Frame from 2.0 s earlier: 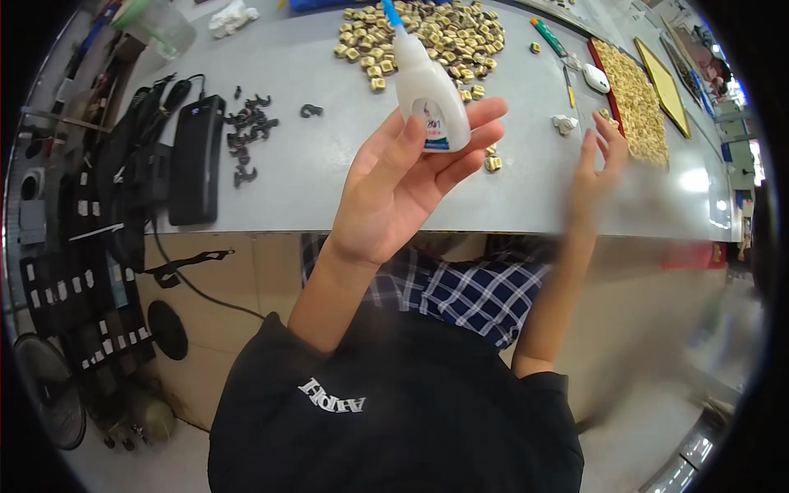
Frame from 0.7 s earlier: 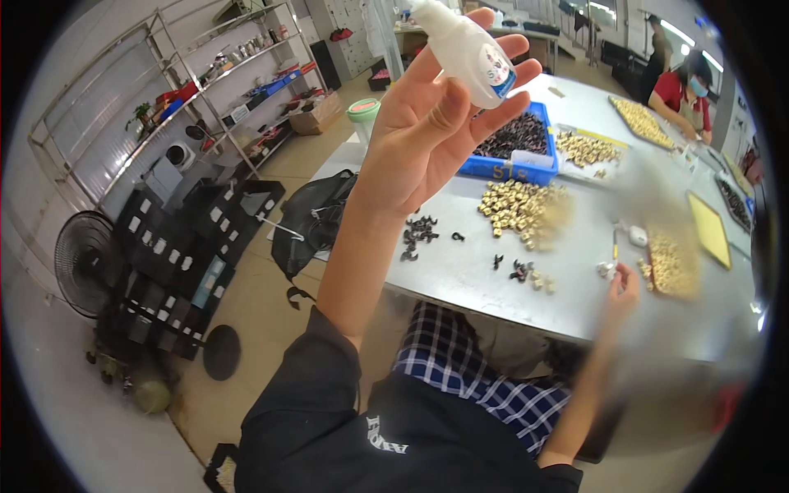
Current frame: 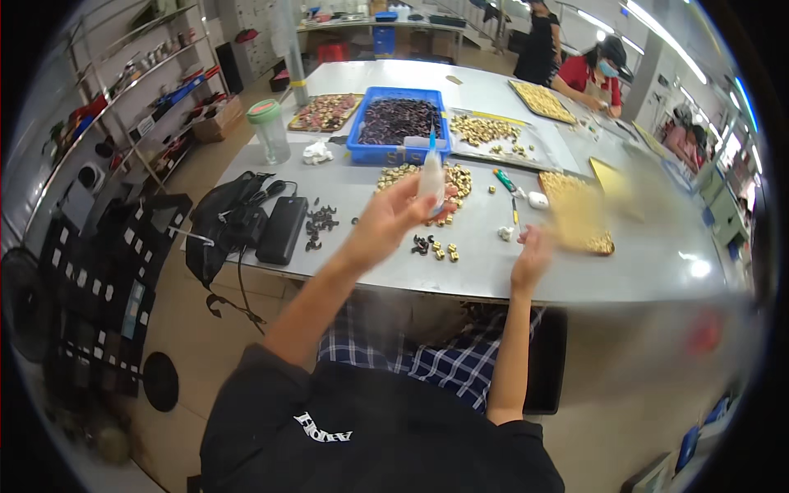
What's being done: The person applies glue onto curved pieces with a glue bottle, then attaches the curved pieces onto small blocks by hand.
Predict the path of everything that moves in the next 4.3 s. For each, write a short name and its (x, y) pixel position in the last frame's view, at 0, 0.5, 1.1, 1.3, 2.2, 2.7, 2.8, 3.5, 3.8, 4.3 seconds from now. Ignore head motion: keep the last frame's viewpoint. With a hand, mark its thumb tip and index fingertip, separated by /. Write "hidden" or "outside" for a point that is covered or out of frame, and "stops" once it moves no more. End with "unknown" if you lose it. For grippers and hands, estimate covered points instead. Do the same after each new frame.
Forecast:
white glue bottle with blue nozzle: (432, 180) (432, 265) (481, 252) (509, 250) (515, 255) (514, 253) (512, 254) (509, 259) stops
left hand: (433, 198)/(443, 176) (433, 272)/(438, 269) (445, 259)/(451, 221) (219, 215)/(219, 88) (130, 296)/(146, 352) unknown
right hand: (534, 233)/(528, 229) (533, 236)/(521, 233) (482, 251)/(475, 246) (510, 247)/(508, 244) (515, 250)/(513, 248) (514, 248)/(511, 245) (514, 247)/(507, 248) (518, 251)/(511, 250) stops

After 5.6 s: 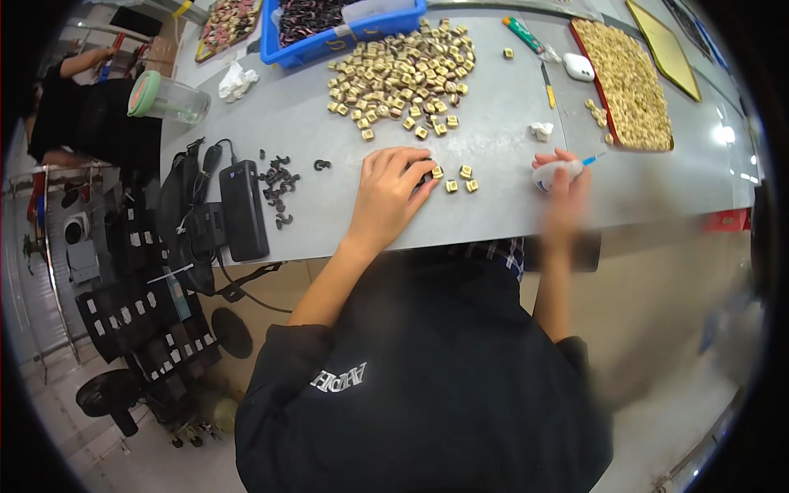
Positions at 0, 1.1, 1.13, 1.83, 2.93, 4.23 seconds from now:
left hand: (430, 184)/(430, 168) (471, 189)/(472, 170) (475, 188)/(473, 167) (451, 83)/(434, 72) (358, 169)/(352, 164) (340, 176)/(315, 171)

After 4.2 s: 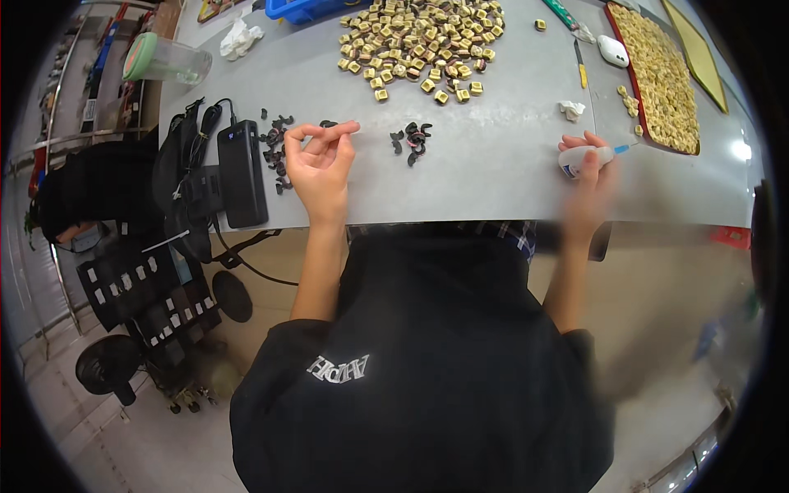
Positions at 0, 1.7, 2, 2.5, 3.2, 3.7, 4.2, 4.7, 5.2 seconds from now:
white glue bottle with blue nozzle: (584, 159) (581, 164) (577, 158) (579, 152) (590, 153) (598, 153) (555, 143) (535, 141) (521, 149)
dark curved piece: hidden hidden hidden hidden hidden (430, 151) (438, 161) (445, 170) (445, 177)
left hand: (347, 136)/(320, 130) (381, 149)/(357, 147) (409, 150)/(401, 144) (411, 143)/(402, 140) (406, 145)/(407, 127) (425, 159)/(425, 143) (443, 171)/(451, 156) (446, 178)/(443, 143) (447, 182)/(435, 140)
right hand: (593, 150)/(586, 133) (591, 155)/(585, 139) (588, 148)/(582, 133) (592, 143)/(584, 126) (608, 151)/(610, 122) (612, 150)/(607, 132) (581, 150)/(564, 130) (571, 141)/(537, 121) (545, 142)/(521, 131)

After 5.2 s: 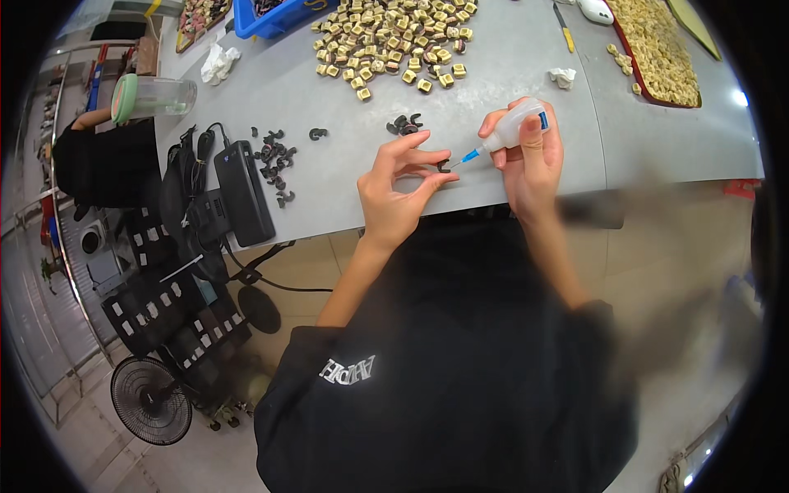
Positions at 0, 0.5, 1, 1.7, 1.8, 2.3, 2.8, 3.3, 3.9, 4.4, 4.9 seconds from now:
white glue bottle with blue nozzle: (514, 127) (505, 130) (505, 131) (525, 129) (543, 125) (555, 122) stops
dark curved piece: hidden hidden hidden hidden hidden (402, 150) (402, 150) (403, 151) (410, 170) stops
left hand: (445, 171)/(425, 131) (447, 172)/(425, 133) (451, 173)/(429, 134) (457, 173)/(453, 136) (455, 175)/(450, 139) (392, 138)/(388, 120) (385, 140)/(381, 135) (393, 151)/(395, 137) (398, 175)/(406, 162) (407, 151)/(409, 135) (393, 147)/(396, 144)
right hand: (538, 115)/(511, 107) (523, 119)/(502, 111) (515, 120)/(505, 115) (543, 128)/(522, 102) (569, 122)/(544, 98) (586, 122)/(556, 98) stops

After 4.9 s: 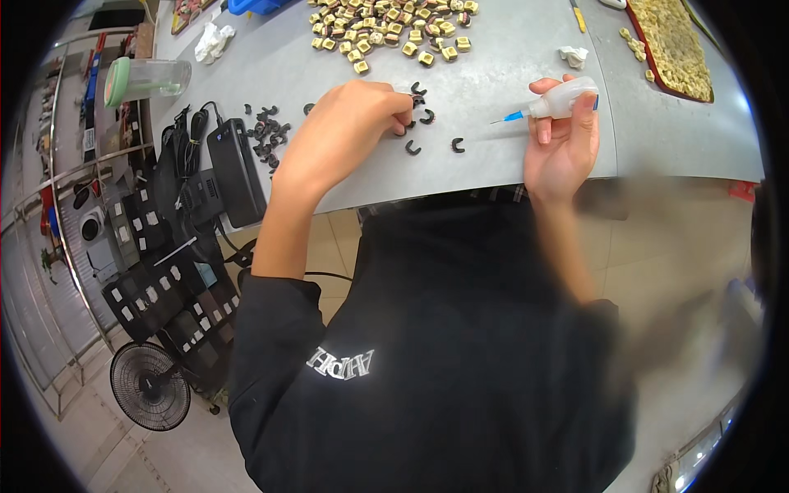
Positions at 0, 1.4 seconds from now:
left hand: (391, 122)/(395, 119) (423, 119)/(416, 103)

